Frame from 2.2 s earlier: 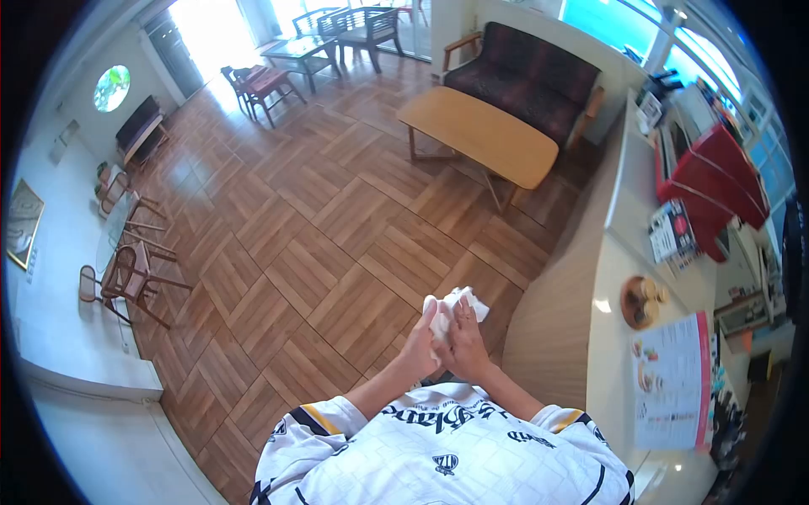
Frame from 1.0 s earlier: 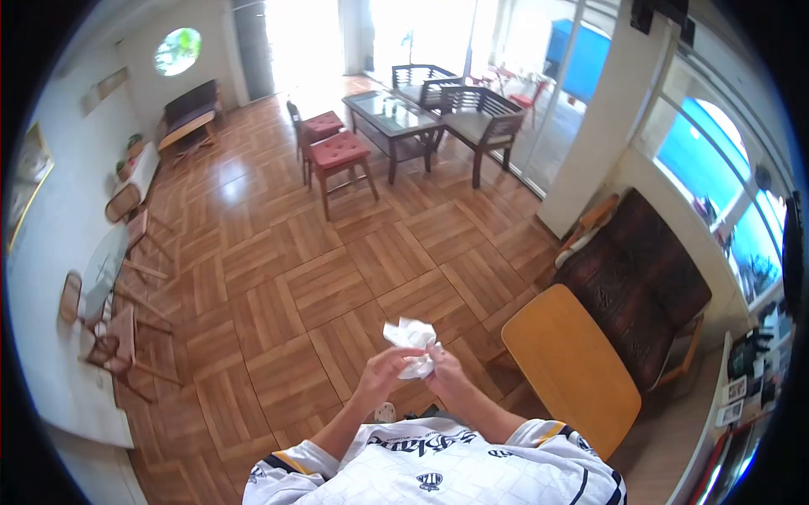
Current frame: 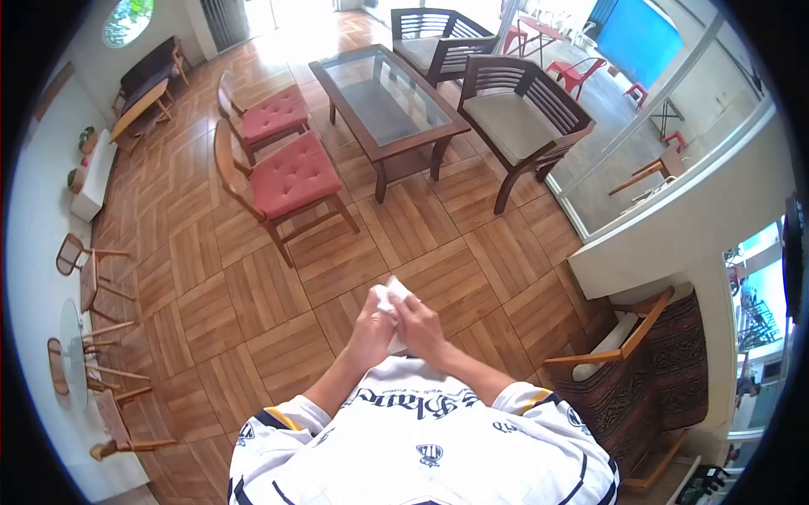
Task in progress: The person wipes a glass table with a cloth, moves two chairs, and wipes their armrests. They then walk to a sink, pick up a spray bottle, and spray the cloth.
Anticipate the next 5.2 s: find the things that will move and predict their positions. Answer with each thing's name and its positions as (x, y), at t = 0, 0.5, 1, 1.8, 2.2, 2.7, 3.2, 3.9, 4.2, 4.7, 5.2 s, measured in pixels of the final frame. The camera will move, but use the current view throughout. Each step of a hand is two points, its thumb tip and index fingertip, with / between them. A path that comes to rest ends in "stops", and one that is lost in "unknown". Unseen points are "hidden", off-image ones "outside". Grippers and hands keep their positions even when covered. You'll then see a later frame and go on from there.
white cloth: (391, 300) (430, 144) (442, 119) (442, 116) (373, 130) (373, 111) (386, 100) (374, 132) (364, 104) (372, 118) (365, 115)
left hand: (372, 292)/(406, 295) (386, 149)/(401, 163) (362, 144)/(364, 156) (362, 140)/(368, 150) stops
right hand: (396, 314)/(392, 295) (435, 142)/(435, 144) (443, 119)/(444, 119) (441, 117)/(443, 115) (378, 132)/(378, 131) (374, 115)/(374, 114) (386, 103)/(389, 103) (376, 136)/(375, 134) (356, 101)/(357, 99) (380, 109)/(379, 105) (354, 120)/(361, 109)

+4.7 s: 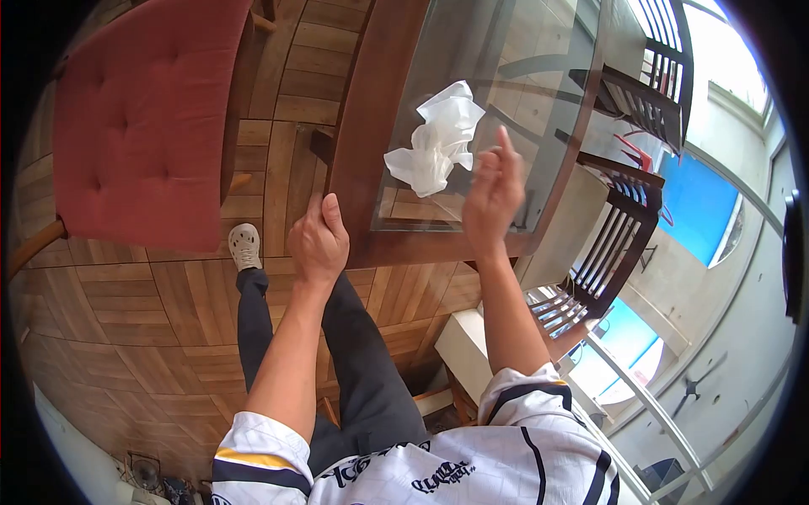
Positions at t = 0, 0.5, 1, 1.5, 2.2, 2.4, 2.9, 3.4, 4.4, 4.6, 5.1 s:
white cloth: (436, 139) (434, 76) (454, 135) (532, 190) (419, 102) (538, 149) (520, 70) (530, 24) (548, 31) (514, 150) (572, 31)
left hand: (331, 196)/(330, 209) (335, 199)/(334, 212) (328, 195)/(330, 212) (330, 198)/(328, 211) (332, 196)/(330, 206) (324, 197)/(323, 207) outside/(347, 2) outside outside outside outside
right hand: (486, 158)/(498, 131) (385, 69)/(445, 42) (420, 146)/(464, 121) (513, 172)/(532, 175) (367, 162)/(416, 91) (500, 154)/(547, 140) (486, 84)/(527, 61) (499, 16)/(533, 12) (553, 26)/(556, 23) (518, 146)/(520, 135) (590, 15)/(591, 15)

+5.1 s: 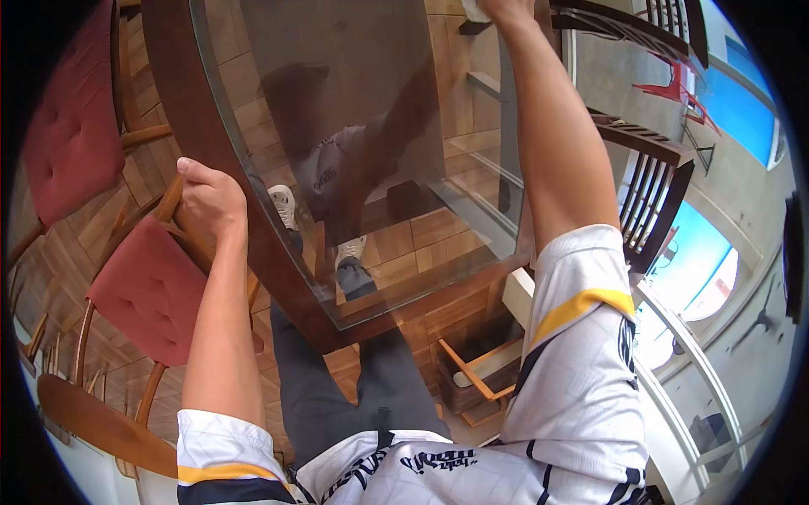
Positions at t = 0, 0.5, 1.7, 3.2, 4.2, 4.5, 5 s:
white cloth: (480, 9) (508, 113) (467, 44) (320, 107) outside (219, 5) outside
right hand: outside (500, 113)/(505, 103) (466, 31)/(466, 32) (392, 112)/(394, 93) unknown

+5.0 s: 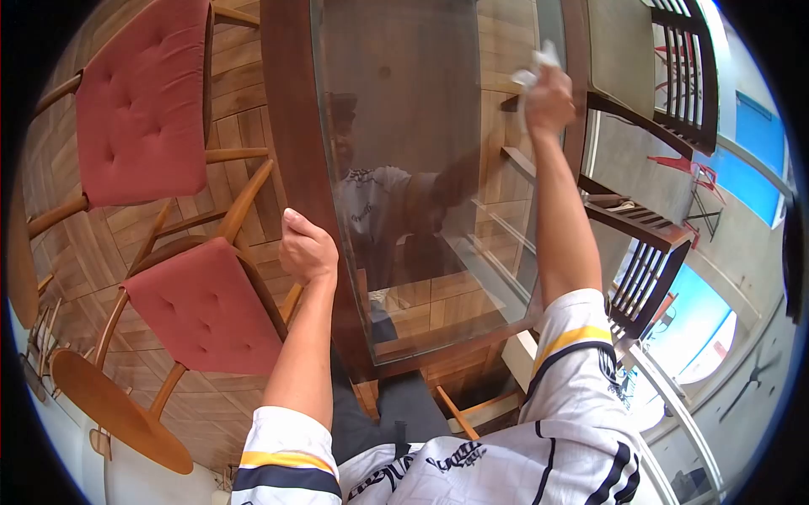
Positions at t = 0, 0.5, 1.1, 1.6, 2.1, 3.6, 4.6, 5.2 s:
white cloth: (537, 69) (438, 143) (384, 3) (360, 84) (341, 26) outside hidden hidden
left hand: (291, 210)/(300, 218) (288, 209)/(302, 224) (293, 210)/(303, 222) (289, 212)/(303, 226) (292, 209)/(303, 221) (303, 499)/(316, 482) unknown
right hand: (544, 71)/(545, 72) (444, 144)/(454, 113) outside (313, 157)/(348, 77) (288, 78)/(329, 13) outside/(313, 499) unknown

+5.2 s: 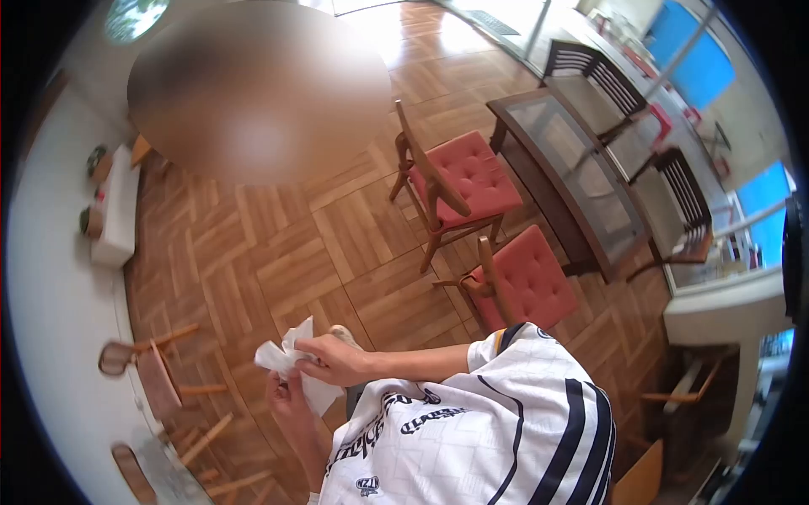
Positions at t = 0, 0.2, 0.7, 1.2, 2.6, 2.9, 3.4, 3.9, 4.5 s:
white cloth: (297, 364) (249, 258) (294, 88) (330, 24) (535, 62) (548, 73) (569, 82) (624, 116) (628, 119)
left hand: (290, 370)/(287, 360) (235, 254)/(245, 248) (288, 82)/(287, 89) (326, 24)/(333, 29) (551, 38)/(554, 41) (576, 74)/(580, 81) (571, 86)/(571, 93) (541, 48)/(542, 53) (562, 44)/(558, 45)
right hand: (301, 365)/(301, 355) (265, 244)/(265, 245) (294, 87)/(297, 89) (336, 19)/(337, 20) (539, 61)/(535, 65) (553, 72)/(549, 78) (573, 80)/(570, 86) (625, 114)/(627, 120) (630, 117)/(629, 122)

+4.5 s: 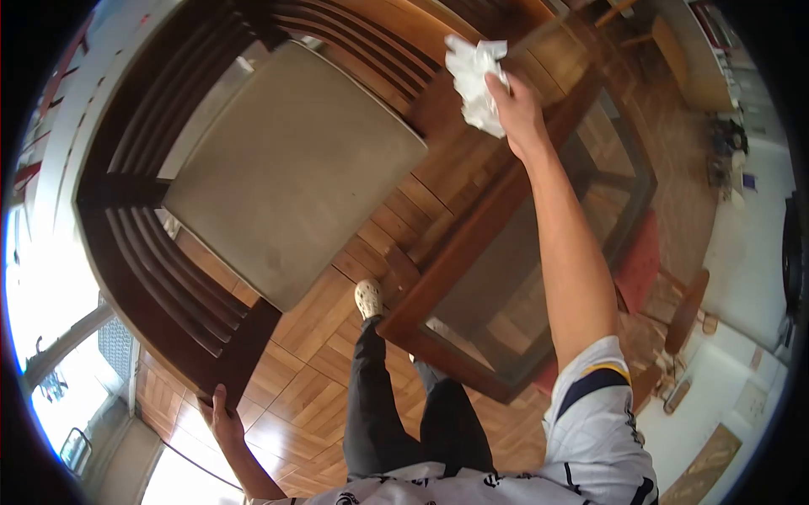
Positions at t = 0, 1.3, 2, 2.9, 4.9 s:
white cloth: (478, 82) (579, 250) (535, 340) (489, 291) (485, 307)
left hand: (214, 388)/(206, 378) (444, 255)/(422, 261) (445, 256)/(425, 261) (436, 257)/(419, 261) (447, 250)/(428, 257)
right hand: (489, 82)/(487, 82) (576, 245)/(576, 244) (528, 341)/(530, 338) (479, 295)/(482, 289) (480, 312)/(480, 307)

